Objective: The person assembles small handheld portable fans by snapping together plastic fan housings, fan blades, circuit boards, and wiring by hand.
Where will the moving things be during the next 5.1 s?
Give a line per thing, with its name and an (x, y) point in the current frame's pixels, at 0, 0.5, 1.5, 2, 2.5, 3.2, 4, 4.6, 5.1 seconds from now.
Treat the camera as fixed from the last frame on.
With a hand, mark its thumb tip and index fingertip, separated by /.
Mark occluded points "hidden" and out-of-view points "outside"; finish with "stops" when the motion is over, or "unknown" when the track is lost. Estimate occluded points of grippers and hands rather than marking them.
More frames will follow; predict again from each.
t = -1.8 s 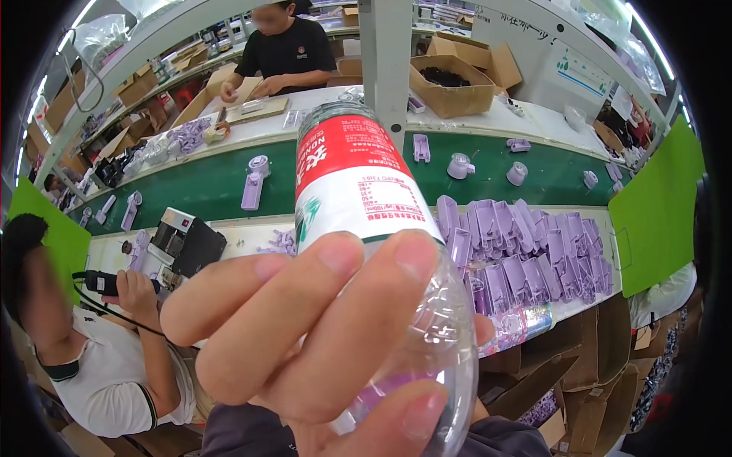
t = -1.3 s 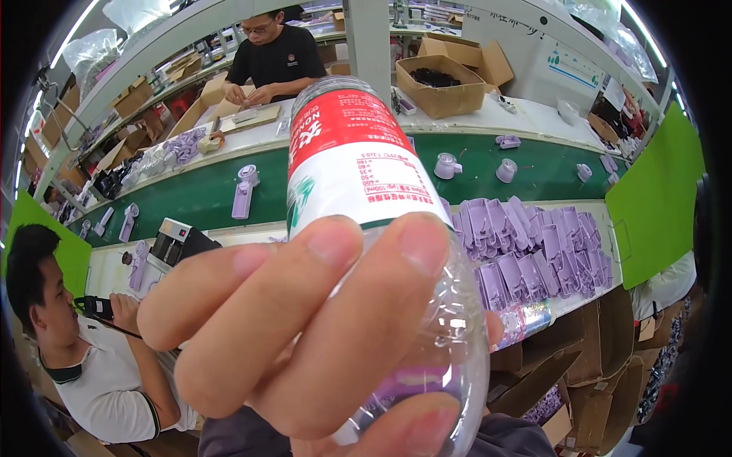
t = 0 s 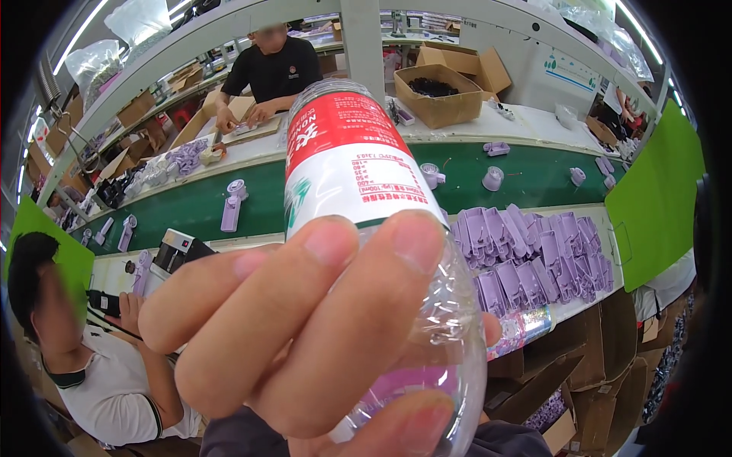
clear water bottle with red and white label: (383, 251) (379, 254) (369, 358) (374, 400) (375, 399) (395, 380) (558, 72) hidden hidden
red bottle cap: hidden hidden (433, 351) (409, 388) (411, 382) (415, 375) hidden hidden hidden
left hand: (399, 341)/(464, 375) (403, 335)/(498, 379) (394, 362)/(380, 325) (383, 416)/(397, 385) (385, 427)/(405, 399) (408, 404)/(418, 371) (393, 332)/(383, 307) (396, 334)/(387, 312) (387, 326)/(380, 302)
right hand: (398, 314)/(398, 308) (396, 315)/(397, 304) (418, 372)/(421, 331) (428, 403)/(409, 398) (389, 387)/(420, 379) (402, 374)/(434, 365) (553, 25)/(560, 19) outside (432, 183)/(436, 167)

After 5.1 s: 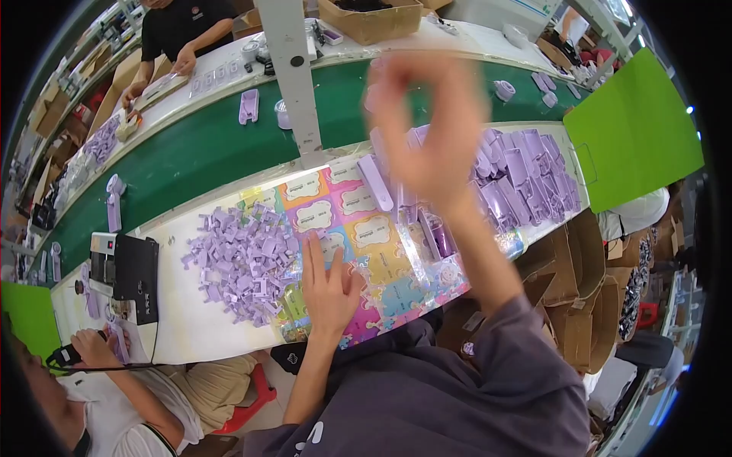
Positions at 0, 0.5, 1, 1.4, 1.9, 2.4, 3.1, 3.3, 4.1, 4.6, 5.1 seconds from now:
round purple fan head: (282, 114) (282, 114) (264, 120) (294, 253) (337, 291) (330, 300) (354, 279) (348, 282) (381, 289) (438, 280) (419, 266)
purple fan handle shell: (248, 106) (248, 106) (248, 106) (248, 106) (248, 106) (248, 106) (248, 106) (218, 108) (349, 212) (376, 247) (370, 267)
small purple hinge piece: hidden hidden hidden (371, 223) (347, 263) (352, 284) (358, 255) (352, 259) (358, 276) (407, 272) (381, 268)
left hand: (355, 272)/(342, 246) (275, 127)/(272, 106) (256, 119)/(253, 105) (286, 254)/(270, 218) (332, 284)/(326, 256) (337, 289)/(334, 281) (218, 132)/(196, 116) (218, 129)/(198, 113) (348, 240)/(329, 200) (348, 249)/(369, 227) (371, 285)/(373, 252)
right hand: (395, 99)/(401, 77) (344, 267)/(328, 243) (341, 251)/(340, 223) (363, 243)/(372, 212) (357, 271)/(352, 249) (350, 297)/(345, 272) (363, 245)/(358, 243) (358, 250)/(354, 246) (384, 315)/(363, 293) (423, 299)/(417, 273) (420, 286)/(389, 266)

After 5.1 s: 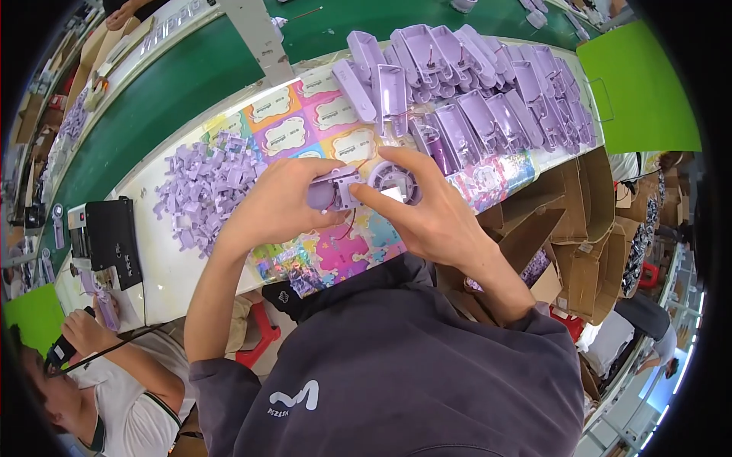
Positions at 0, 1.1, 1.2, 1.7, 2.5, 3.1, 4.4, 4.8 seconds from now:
round purple fan head: (392, 185) (288, 162) (189, 82) (156, 90) (112, 117) stops
round purple fan head: (277, 27) (277, 27) (277, 27) (277, 27) (197, 106) (267, 214) (253, 208) (324, 175)
purple fan handle shell: (328, 191) (228, 197) (170, 153) (165, 121) (115, 146) stops
small purple hinge piece: (351, 192) (252, 183) (177, 118) hidden hidden hidden hidden hidden
small purple hinge piece: hidden hidden hidden hidden (311, 148) (290, 176) (264, 181) (325, 156)
left hand: (342, 213)/(343, 174) (253, 203)/(252, 172) (182, 130)/(184, 126) (155, 97)/(151, 101) (196, 102)/(196, 86) (281, 216)/(258, 178) (248, 195)/(246, 184) (194, 66)/(184, 51)
right hand: (404, 211)/(360, 189) (313, 194)/(267, 151) (288, 185)/(271, 128) (271, 213)/(262, 182) (310, 156)/(307, 132) (300, 181)/(281, 149) (282, 238)/(286, 182) (308, 195)/(330, 131)

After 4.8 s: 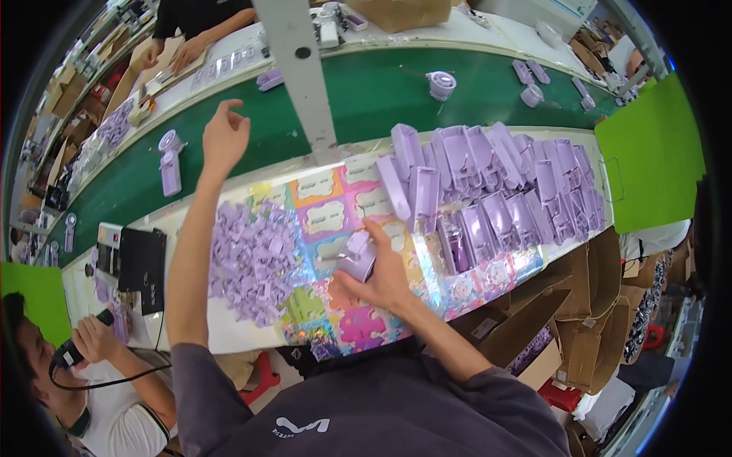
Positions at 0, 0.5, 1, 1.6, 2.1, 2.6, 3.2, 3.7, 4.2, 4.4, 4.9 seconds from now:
round purple fan head: (357, 259) (354, 268) (364, 269) (428, 314) (435, 305) (421, 300) (369, 283) (223, 125) (225, 106) (218, 109) (207, 122)
purple fan handle shell: (270, 79) (269, 115) (271, 154) (381, 292) (386, 303) (372, 296) (309, 295) (216, 160) (222, 142) (217, 146) (204, 154)
small purple hinge piece: (359, 241) (352, 257) (360, 257) (411, 298) (403, 295) (387, 289) (332, 283) hidden hidden hidden hidden
left hand: (245, 122)/(238, 103) (269, 86)/(259, 74) (255, 182)/(251, 135) (346, 292)/(376, 259) (372, 308)/(387, 274) (378, 307)/(380, 277) (316, 291)/(321, 262) (215, 134)/(214, 142) (223, 127)/(222, 131) (214, 130)/(212, 134) (354, 99)/(347, 69)
right hand: (339, 273)/(367, 220) (335, 282)/(360, 230) (341, 281)/(369, 233) (410, 329)/(427, 289) (429, 320)/(426, 287) (429, 309)/(400, 285) (381, 294)/(363, 264) (306, 290)/(301, 271) (313, 284)/(313, 259) (314, 281)/(313, 249) (318, 280)/(317, 262)

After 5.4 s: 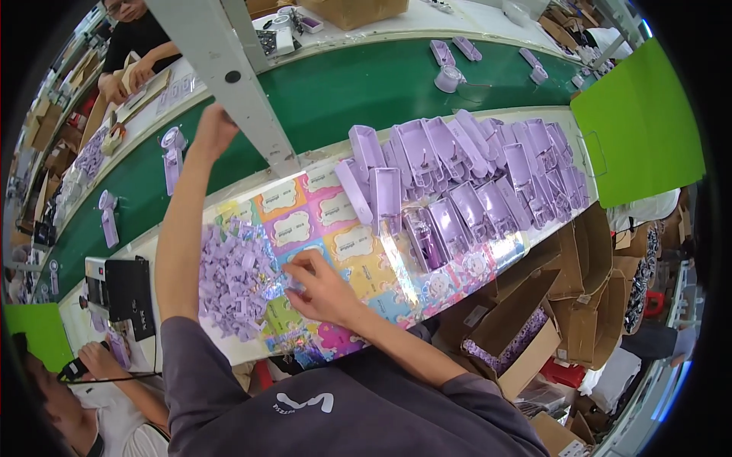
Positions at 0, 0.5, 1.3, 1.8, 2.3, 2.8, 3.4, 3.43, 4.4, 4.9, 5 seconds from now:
round purple fan head: (299, 160) (250, 280) (333, 321) (345, 332) (345, 299) (448, 298) (453, 293) (452, 292) (408, 296) (398, 299) (399, 305)
purple fan handle shell: (385, 195) (385, 195) (385, 195) (385, 195) (385, 195) (390, 194) (388, 260) (384, 263) (349, 293) (341, 292) (340, 298)
small purple hinge piece: (288, 279) (350, 245) (352, 290) (365, 315) (340, 269) (467, 278) (422, 276) (420, 275) (373, 289) (364, 291) (364, 298)
left hand: (235, 100)/(242, 91) (271, 274)/(248, 233) (349, 314)/(337, 292) (355, 319)/(350, 308) (337, 286)/(331, 271) (368, 211)/(383, 199) (367, 269)/(376, 251) (365, 274)/(378, 251) (353, 313)/(360, 265) (360, 304)/(365, 277) (361, 313)/(367, 284)
right hand: (293, 288)/(285, 269) (341, 262)/(347, 243) (353, 300)/(351, 281) (363, 322)/(361, 308) (362, 309)/(374, 274) (422, 301)/(445, 268) (426, 298)/(458, 263) (426, 297)/(456, 263) (419, 300)/(398, 270) (403, 299)/(383, 278) (405, 304)/(384, 285)

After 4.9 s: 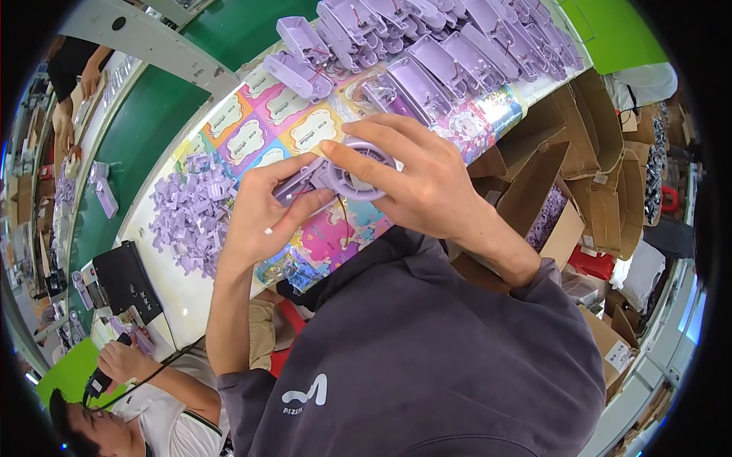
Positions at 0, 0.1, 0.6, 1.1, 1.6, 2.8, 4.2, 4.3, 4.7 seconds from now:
round purple fan head: (361, 169) (365, 176) (372, 170) (147, 113) (140, 108) (123, 133) stops
round purple fan head: outside outside outside outside outside outside (309, 216) stops
purple fan handle shell: (300, 185) (300, 192) (301, 201) (156, 162) (155, 139) (132, 163) stops
left hand: (329, 195)/(327, 163) (331, 204)/(330, 169) (329, 211)/(327, 170) (149, 136)/(155, 139) (150, 116)/(152, 121) (235, 20)/(235, 3) (333, 227)/(324, 190) (333, 220)/(326, 188) (325, 203)/(322, 191)
right hand: (378, 175)/(334, 148) (381, 179)/(335, 154) (383, 188)/(336, 137) (266, 218)/(245, 194) (267, 214)/(253, 206) (252, 211)/(242, 192) (341, 208)/(338, 186) (339, 211)/(338, 187) (340, 211)/(331, 181)

